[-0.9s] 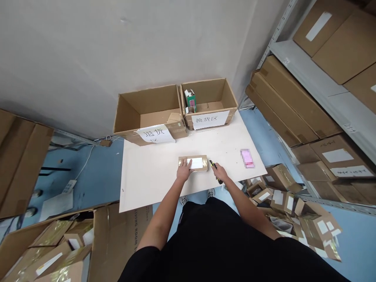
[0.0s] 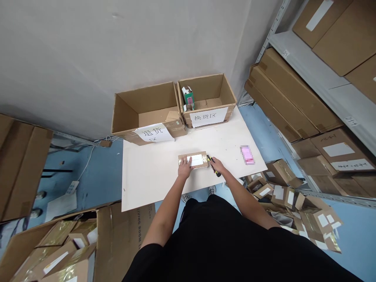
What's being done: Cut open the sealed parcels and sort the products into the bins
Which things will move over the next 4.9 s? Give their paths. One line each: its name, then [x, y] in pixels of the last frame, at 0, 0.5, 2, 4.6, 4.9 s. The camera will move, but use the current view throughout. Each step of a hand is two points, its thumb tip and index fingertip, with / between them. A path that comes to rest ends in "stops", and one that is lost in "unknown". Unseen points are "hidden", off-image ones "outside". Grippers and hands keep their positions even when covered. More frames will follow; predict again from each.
small taped cardboard parcel: [193, 161] [195, 161] [194, 162] [184, 169] [183, 173]
black and yellow utility knife: [213, 165] [216, 169] [217, 165] [221, 163] [221, 163]
left hand: [193, 166]/[191, 157] [196, 165]/[189, 154] [199, 169]/[196, 162] [179, 176]/[182, 176] [181, 187]/[181, 184]

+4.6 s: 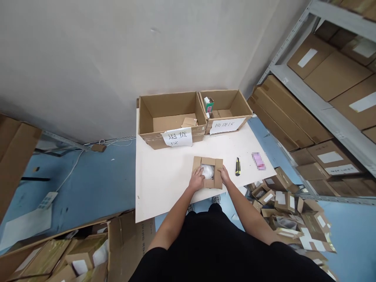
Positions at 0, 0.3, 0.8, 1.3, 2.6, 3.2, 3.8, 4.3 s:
small taped cardboard parcel: [207, 172] [206, 176] [198, 174] [185, 176] [184, 178] [171, 177] stops
green and white product box: hidden hidden hidden hidden [181, 176] [185, 164] [207, 166] [209, 162]
left hand: [203, 180]/[205, 179] [205, 190]/[205, 188] [196, 190]/[197, 189] [185, 192]/[187, 192] [185, 193]/[186, 193] [171, 192]/[172, 191] [192, 176]/[191, 172] [208, 165]/[207, 157]

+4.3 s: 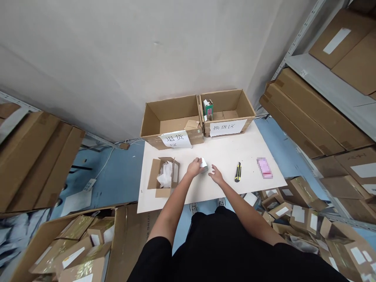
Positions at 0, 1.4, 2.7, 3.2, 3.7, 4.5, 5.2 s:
pink bottle: hidden hidden [197, 141] [203, 139] [203, 136] [202, 152] [202, 163]
right hand: [208, 175]/[208, 165] [200, 167]/[203, 163] [195, 155]/[204, 130] [200, 152]/[209, 127] [202, 153]/[210, 127] [202, 163]/[205, 140] [204, 160]/[208, 166]

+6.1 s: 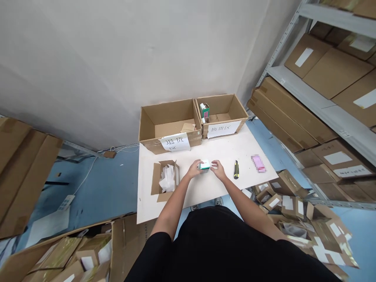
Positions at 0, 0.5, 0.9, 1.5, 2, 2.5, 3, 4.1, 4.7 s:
small taped cardboard parcel: [166, 179] [166, 179] [166, 179] [166, 179] [166, 179] [168, 181] [205, 170] [353, 239] hidden
green and white product box: [204, 166] [205, 166] [205, 163] [209, 108] [216, 114] stops
left hand: [202, 171]/[204, 163] [202, 169]/[205, 164] [203, 165]/[203, 158] [211, 107]/[212, 98] [179, 140]/[180, 132] [170, 202]/[168, 193] [200, 188]/[202, 185] [323, 226]/[335, 220] [199, 223]/[197, 209]
right hand: [211, 168]/[211, 163] [209, 168]/[209, 166] [206, 164]/[207, 159] [215, 106]/[215, 100] [200, 135]/[199, 127] [173, 192]/[170, 185] [209, 187]/[207, 187] [342, 240]/[344, 232] [205, 211]/[198, 200]

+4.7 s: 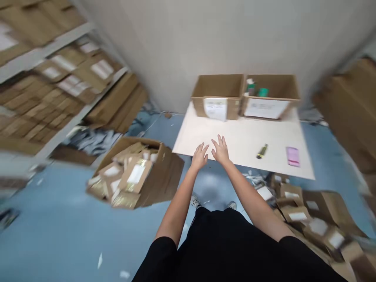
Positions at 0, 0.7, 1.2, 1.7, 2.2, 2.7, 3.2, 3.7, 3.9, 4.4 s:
black and yellow utility knife: [262, 151] [262, 151] [262, 151] [262, 151] [262, 151] [262, 151] [259, 148] [252, 142] [236, 126] [222, 127]
larger taped cardboard parcel with white labels: [136, 173] [138, 176] [135, 165] [195, 131] [216, 133] [217, 131] [221, 131] stops
left hand: [207, 155]/[210, 146] [135, 187]/[123, 183] [129, 179]/[123, 171] [186, 140]/[185, 133] [207, 140]/[203, 129] [211, 127]/[210, 123] [216, 137]/[218, 124] [215, 139]/[219, 126] stops
right hand: [215, 150]/[213, 140] [143, 174]/[136, 160] [144, 165]/[140, 152] [202, 139]/[205, 128] [225, 142]/[226, 134] [230, 133]/[233, 136] [256, 145]/[260, 143] [251, 139]/[254, 136] [234, 127]/[237, 121] [220, 126]/[220, 122]

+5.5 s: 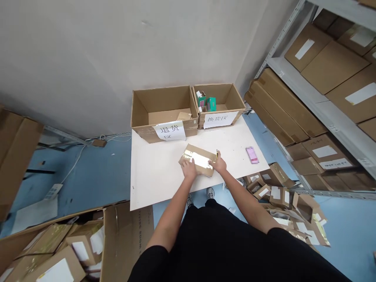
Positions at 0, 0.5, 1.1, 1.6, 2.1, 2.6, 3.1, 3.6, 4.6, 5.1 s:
black and yellow utility knife: [218, 157] [222, 158] [223, 164] [221, 165] [222, 142] [217, 142] [217, 154] [218, 154] [217, 164] [206, 149]
larger taped cardboard parcel with white labels: [199, 161] [202, 162] [201, 161] [203, 161] [215, 159] [200, 156] [197, 157] [197, 158] [200, 158] [192, 160]
left hand: [204, 172]/[192, 159] [206, 173]/[204, 160] [205, 171]/[202, 161] [200, 160]/[197, 152] [201, 168]/[205, 159] [206, 170]/[203, 158] [205, 164]/[201, 158] [205, 164]/[201, 160] [195, 158]/[192, 151] [191, 172]/[192, 165]
right hand: [211, 161]/[219, 151] [223, 156]/[224, 150] [224, 163]/[222, 159] [219, 166]/[224, 159] [217, 144]/[224, 138] [218, 145]/[220, 137] [218, 153]/[215, 149] [218, 154]/[215, 150] [214, 161]/[221, 156] [201, 144]/[202, 147]

